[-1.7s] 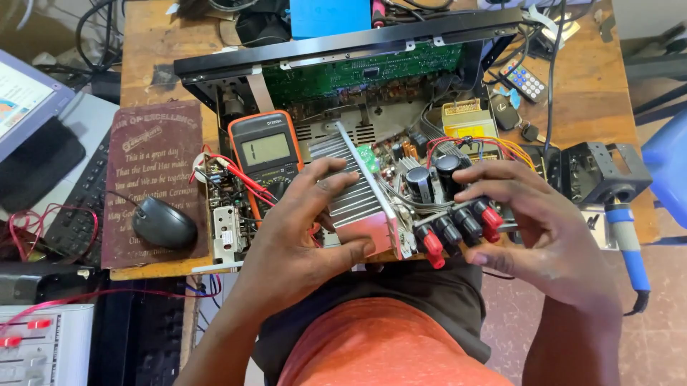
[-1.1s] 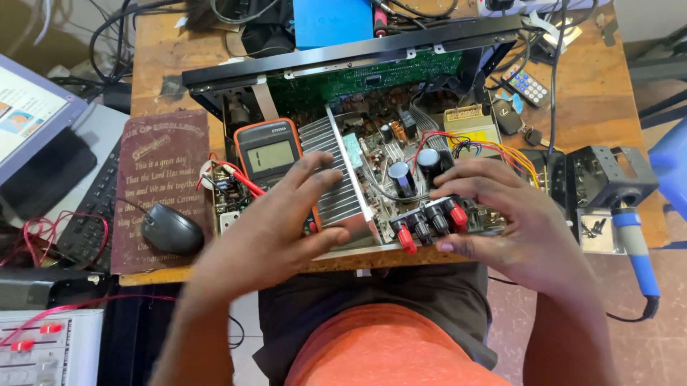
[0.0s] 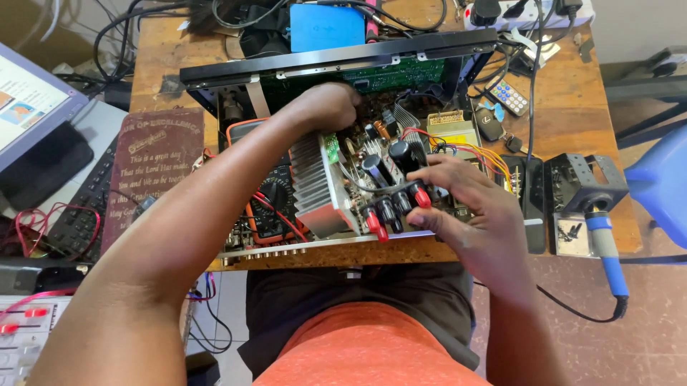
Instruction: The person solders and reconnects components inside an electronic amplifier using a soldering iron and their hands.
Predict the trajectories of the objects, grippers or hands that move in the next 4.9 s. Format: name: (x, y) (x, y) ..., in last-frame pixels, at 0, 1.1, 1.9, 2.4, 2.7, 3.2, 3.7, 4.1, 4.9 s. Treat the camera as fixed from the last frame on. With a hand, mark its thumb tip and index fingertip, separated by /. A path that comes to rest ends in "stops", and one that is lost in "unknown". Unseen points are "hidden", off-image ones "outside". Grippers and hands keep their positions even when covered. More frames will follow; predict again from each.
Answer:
amplifier circuit board with finned heatsink: (360, 177) (377, 193) (376, 195) (378, 195) (377, 196) (374, 194) (363, 169) (361, 167) (350, 156)
left hand: (337, 113)/(361, 103) (334, 125)/(367, 110) (350, 104)/(348, 115) (346, 110)/(350, 118) (346, 110)/(352, 97) (318, 194)/(306, 178) (309, 151)/(311, 141) (304, 150)/(303, 135) (305, 146)/(299, 117)
right hand: (407, 217)/(414, 179) (465, 196)/(452, 176) (463, 200)/(450, 179) (464, 200)/(452, 176) (463, 200)/(451, 179) (461, 203)/(436, 178) (427, 210)/(417, 184) (427, 213)/(415, 182) (407, 218)/(396, 182)

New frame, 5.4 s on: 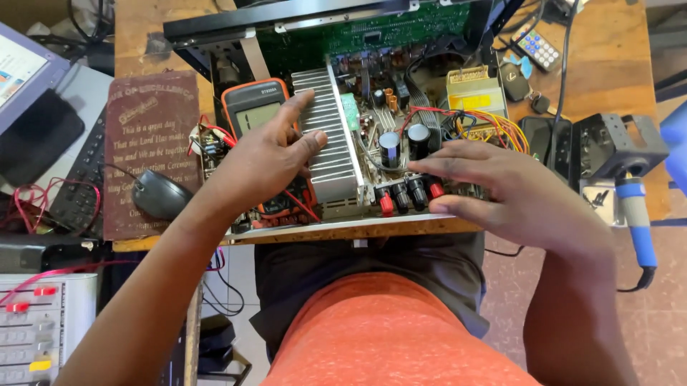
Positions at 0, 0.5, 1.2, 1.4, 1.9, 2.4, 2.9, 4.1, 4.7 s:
amplifier circuit board with finned heatsink: (367, 137) (367, 132) (369, 130) (368, 129) (371, 127) (374, 127) (378, 126) (372, 130) (365, 118)
left hand: (322, 135)/(311, 88) (316, 129)/(309, 87) (334, 140)/(316, 91) (329, 143)/(313, 92) (323, 140)/(324, 107) (371, 161)/(364, 120) (400, 209)/(382, 196) (408, 142)/(399, 119) (372, 141)/(393, 138)
right hand: (433, 207)/(407, 166) (434, 198)/(414, 168) (435, 195)/(415, 173) (442, 195)/(417, 173) (433, 196)/(418, 175) (426, 194)/(417, 181) (429, 188)/(424, 177) (437, 223)/(432, 216) (431, 217)/(427, 214)

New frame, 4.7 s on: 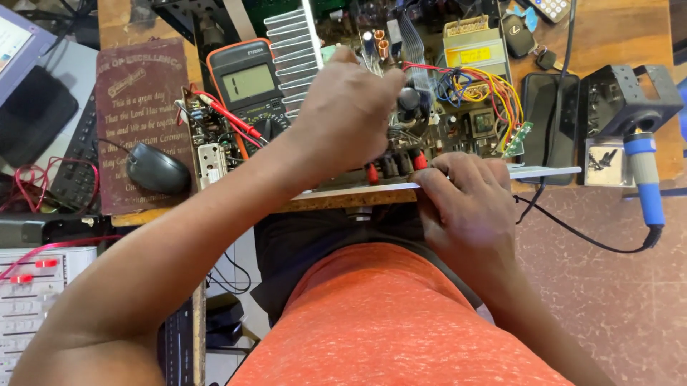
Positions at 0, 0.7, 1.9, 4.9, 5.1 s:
amplifier circuit board with finned heatsink: (352, 86) (356, 91) (357, 99) (387, 134) (388, 134)
left hand: (361, 110)/(383, 106) (365, 117)/(379, 117) (381, 130)/(388, 139) (372, 44)/(357, 68) (371, 45)/(360, 64)
right hand: (423, 189)/(418, 185) (417, 187)/(413, 181) (417, 186)/(414, 178) (678, 139)/(667, 132) (608, 128)/(599, 117)

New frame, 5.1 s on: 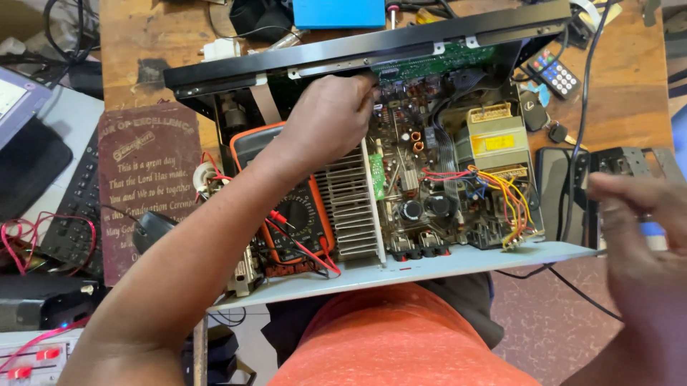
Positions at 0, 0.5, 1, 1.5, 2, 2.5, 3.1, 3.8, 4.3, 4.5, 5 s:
amplifier circuit board with finned heatsink: (391, 177) (394, 177) (400, 177) (400, 170) (398, 171) (398, 177) (397, 182) (398, 171) (398, 168) (399, 168) (407, 164)
left hand: (374, 92)/(363, 109) (374, 102)/(368, 119) (387, 90)/(382, 108) (371, 71)/(385, 94) (373, 68)/(380, 93) (390, 111)/(377, 101) (394, 122)/(341, 122) (398, 113)/(348, 104) (348, 109)/(349, 116) (358, 242)/(406, 232) (362, 220)/(392, 221)
right hand: (605, 188)/(596, 178) (496, 193)/(475, 177) (499, 195)/(478, 177) (502, 189)/(482, 172) (500, 187)/(480, 173) (519, 197)/(487, 182) (469, 267)/(465, 246) (490, 255)/(480, 266) (498, 263)/(484, 267) (501, 264)/(485, 268) (509, 269)/(491, 273)

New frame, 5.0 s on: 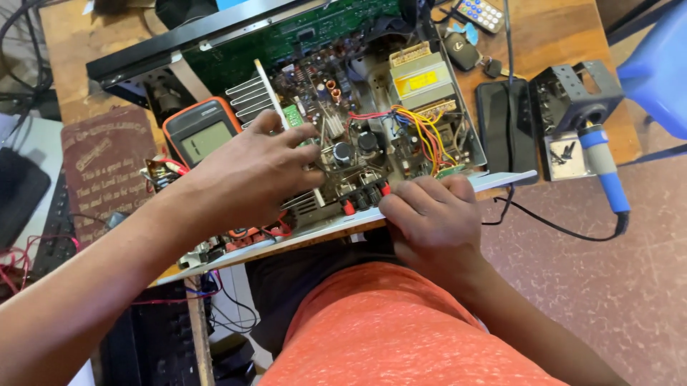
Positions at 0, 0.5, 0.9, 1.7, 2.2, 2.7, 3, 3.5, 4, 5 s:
amplifier circuit board with finned heatsink: (317, 131) (307, 136) (300, 132) (306, 127) (304, 117) (296, 122) (290, 122) (297, 117) (335, 107) (328, 54)
left hand: (278, 188)/(310, 186) (270, 227)/(305, 198) (259, 202)/(290, 188) (250, 193)/(281, 143) (252, 152)/(232, 100) (201, 111)/(230, 122) (224, 141)/(229, 132) (266, 178)/(216, 103) (253, 174)/(242, 86) (305, 91)/outside
right hand: (409, 207)/(392, 213) (378, 229)/(381, 198) (376, 177)/(361, 172) (354, 202)/(337, 163) (368, 187)/(351, 160) (355, 195)/(341, 168) (360, 194)/(347, 170) (361, 179)/(367, 174) (402, 72)/(409, 44) (400, 60)/outside

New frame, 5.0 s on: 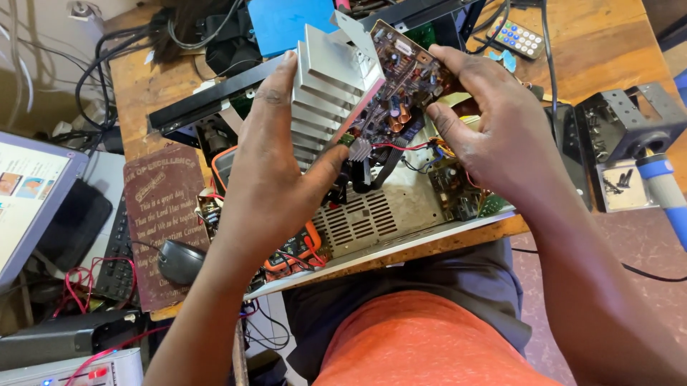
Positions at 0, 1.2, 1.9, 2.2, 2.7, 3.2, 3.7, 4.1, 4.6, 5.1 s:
amplifier circuit board with finned heatsink: (365, 107) (363, 100) (374, 135) (375, 136) (378, 135) (364, 125) (347, 84) (345, 75) stops
left hand: (345, 146)/(290, 55) (343, 155)/(291, 76) (369, 186)/(326, 143) (373, 187)/(326, 144) (372, 189)/(329, 144) (357, 179)/(308, 125) (319, 125)/(270, 55) (314, 126)/(256, 61) stops
right hand: (437, 111)/(433, 50) (456, 64)/(459, 74) (410, 88)/(430, 91) (413, 105)/(431, 93) (422, 82)/(436, 99) (447, 83)/(443, 32) (421, 103)/(416, 38) (414, 109)/(409, 29) (410, 110)/(402, 42) (410, 111)/(402, 44)

